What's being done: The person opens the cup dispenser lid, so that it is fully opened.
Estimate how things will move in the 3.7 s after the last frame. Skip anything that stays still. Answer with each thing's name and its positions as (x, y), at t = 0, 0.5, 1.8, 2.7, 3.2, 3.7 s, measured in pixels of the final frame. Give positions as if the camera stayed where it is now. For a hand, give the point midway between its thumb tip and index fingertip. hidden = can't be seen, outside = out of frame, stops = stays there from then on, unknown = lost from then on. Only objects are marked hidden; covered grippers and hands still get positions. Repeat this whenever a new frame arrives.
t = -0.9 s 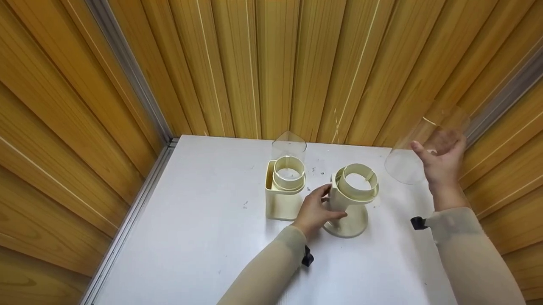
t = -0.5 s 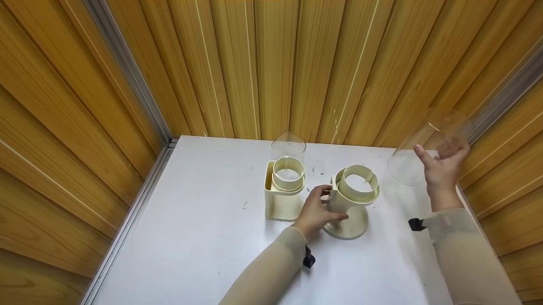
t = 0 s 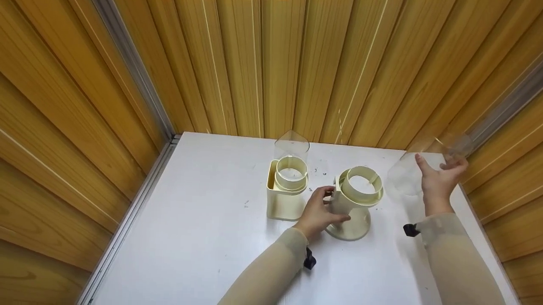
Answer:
left hand: (347, 205) (347, 206) (346, 206) (348, 204) (346, 196) (345, 183)
right hand: (440, 155) (433, 161) (427, 168) (426, 172) (441, 163) (456, 151)

